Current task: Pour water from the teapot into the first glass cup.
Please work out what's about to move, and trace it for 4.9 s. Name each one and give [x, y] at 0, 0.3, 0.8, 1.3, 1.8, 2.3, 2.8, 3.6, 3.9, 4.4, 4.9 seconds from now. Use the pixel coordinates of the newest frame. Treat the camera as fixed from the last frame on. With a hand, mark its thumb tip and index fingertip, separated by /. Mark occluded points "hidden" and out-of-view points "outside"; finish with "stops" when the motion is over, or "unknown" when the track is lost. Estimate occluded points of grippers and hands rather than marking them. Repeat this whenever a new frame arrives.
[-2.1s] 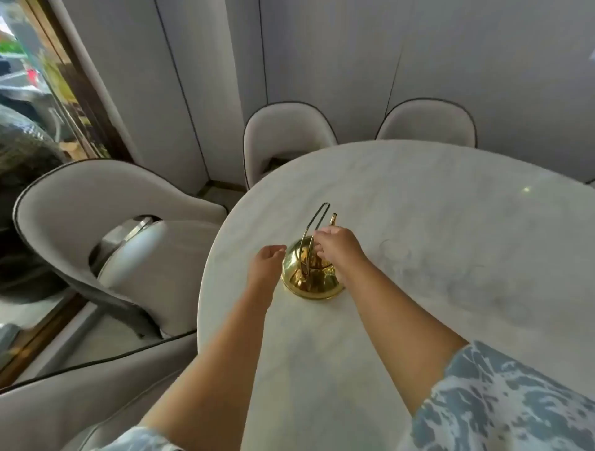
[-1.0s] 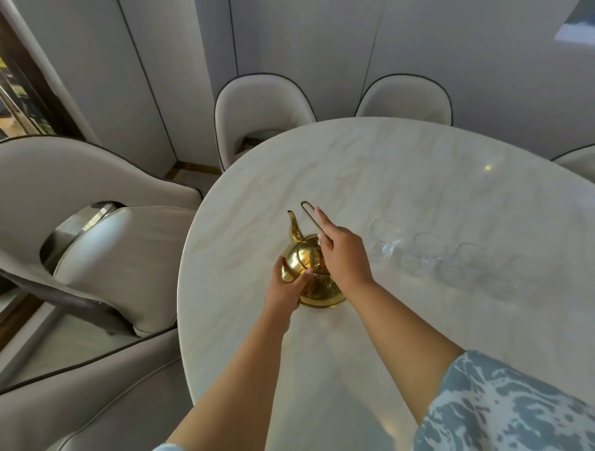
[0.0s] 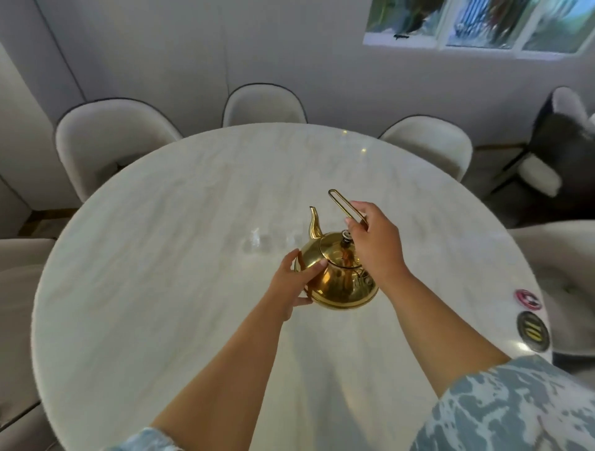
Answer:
golden teapot: [338, 271] [387, 259] [397, 258] [398, 258] [399, 255] [401, 255] [402, 255] [401, 256] [402, 257] [404, 256] [400, 264]
left hand: [327, 261]/[301, 252] [374, 251]/[348, 248] [386, 247]/[359, 252] [385, 243]/[368, 258] [381, 239]/[372, 255] [382, 239]/[373, 256] [383, 239]/[374, 256] [378, 242]/[370, 241] [379, 243]/[374, 243] [381, 242]/[376, 244] [380, 250]/[370, 246]
right hand: [349, 215]/[352, 198] [395, 203]/[396, 193] [396, 197]/[397, 189] [389, 195]/[390, 189] [386, 190]/[385, 194] [388, 191]/[386, 196] [389, 191]/[387, 195] [388, 191]/[385, 194] [389, 192]/[386, 195] [391, 193]/[388, 193] [402, 200]/[401, 195]

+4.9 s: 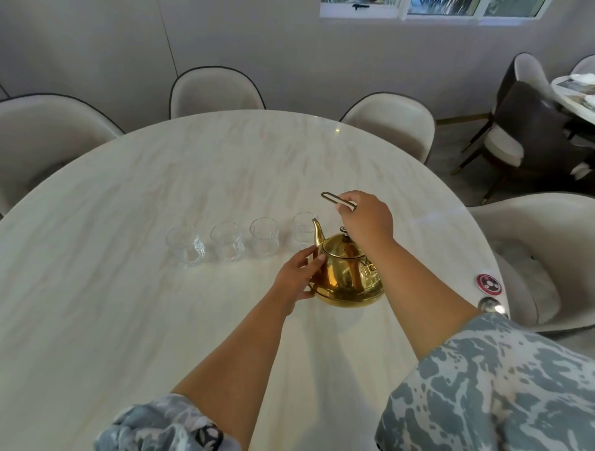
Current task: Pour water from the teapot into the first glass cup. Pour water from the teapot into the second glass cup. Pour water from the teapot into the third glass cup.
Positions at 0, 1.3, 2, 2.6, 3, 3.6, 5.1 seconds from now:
golden teapot: [347, 270] [308, 263] [309, 259] [314, 259] [313, 258] [315, 256] [282, 270]
left hand: [325, 256]/[317, 249] [280, 250]/[277, 251] [280, 248]/[278, 250] [283, 249]/[281, 250] [283, 248]/[281, 250] [283, 246]/[283, 249] [255, 261]/[249, 256]
right hand: [342, 199]/[343, 192] [278, 191]/[276, 187] [279, 188]/[279, 194] [284, 186]/[284, 191] [283, 185]/[283, 190] [287, 185]/[284, 192] [252, 197]/[260, 192]

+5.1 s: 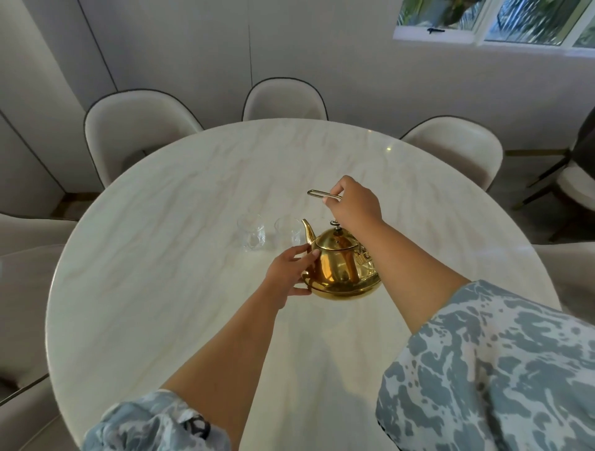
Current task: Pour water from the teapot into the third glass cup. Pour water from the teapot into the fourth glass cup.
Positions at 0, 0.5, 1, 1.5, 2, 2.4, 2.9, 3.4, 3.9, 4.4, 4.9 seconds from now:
golden teapot: [341, 264] [332, 254] [332, 254] [333, 252] [334, 253] [333, 253] [334, 252] [334, 251] [333, 261] [319, 266] [291, 261]
left hand: [319, 251]/[311, 248] [307, 241]/[304, 244] [306, 242]/[304, 246] [305, 240]/[303, 244] [304, 241]/[303, 245] [303, 241]/[302, 245] [303, 240]/[302, 244] [304, 239]/[304, 245] [308, 246]/[303, 247] [297, 254]/[287, 247] [268, 250]/[260, 246]
right hand: [327, 194]/[334, 191] [307, 187]/[312, 186] [305, 188]/[310, 187] [306, 186]/[310, 185] [307, 187]/[310, 186] [307, 188]/[310, 188] [309, 187]/[311, 186] [308, 185]/[312, 185] [313, 191]/[316, 190] [305, 199]/[305, 187] [270, 194]/[270, 183]

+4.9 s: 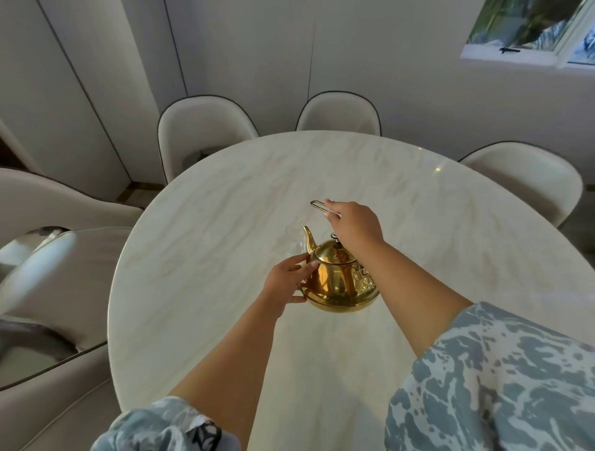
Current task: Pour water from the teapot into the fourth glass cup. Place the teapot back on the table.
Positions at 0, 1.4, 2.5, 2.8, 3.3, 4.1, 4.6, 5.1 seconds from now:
golden teapot: [339, 276] [337, 260] [341, 258] [343, 256] [342, 254] [344, 252] [340, 263] [299, 275]
left hand: [318, 262]/[309, 256] [310, 245]/[309, 249] [313, 244]/[311, 249] [314, 242]/[313, 248] [312, 239]/[312, 246] [313, 237]/[313, 244] [314, 246]/[310, 245] [270, 263]/[263, 260]
right hand: [329, 207]/[328, 196] [324, 195]/[321, 198] [322, 190]/[325, 197] [324, 190]/[329, 196] [325, 186]/[328, 192] [326, 184]/[330, 190] [328, 192]/[330, 200] [288, 210]/[296, 220]

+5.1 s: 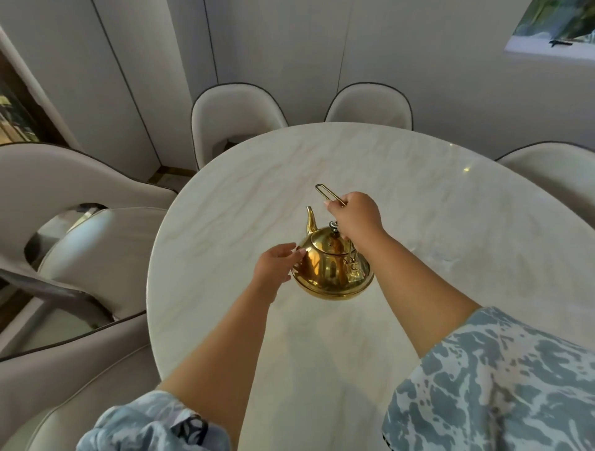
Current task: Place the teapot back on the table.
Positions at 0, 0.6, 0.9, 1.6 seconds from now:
golden teapot: [332, 263] [260, 238] [259, 233] [262, 233]
left hand: [304, 249]/[295, 246] [243, 229]/[235, 224] [249, 230]/[238, 221] [250, 232]/[244, 226]
right hand: [327, 198]/[333, 208] [258, 189]/[257, 197] [256, 189]/[257, 196] [259, 198]/[263, 198]

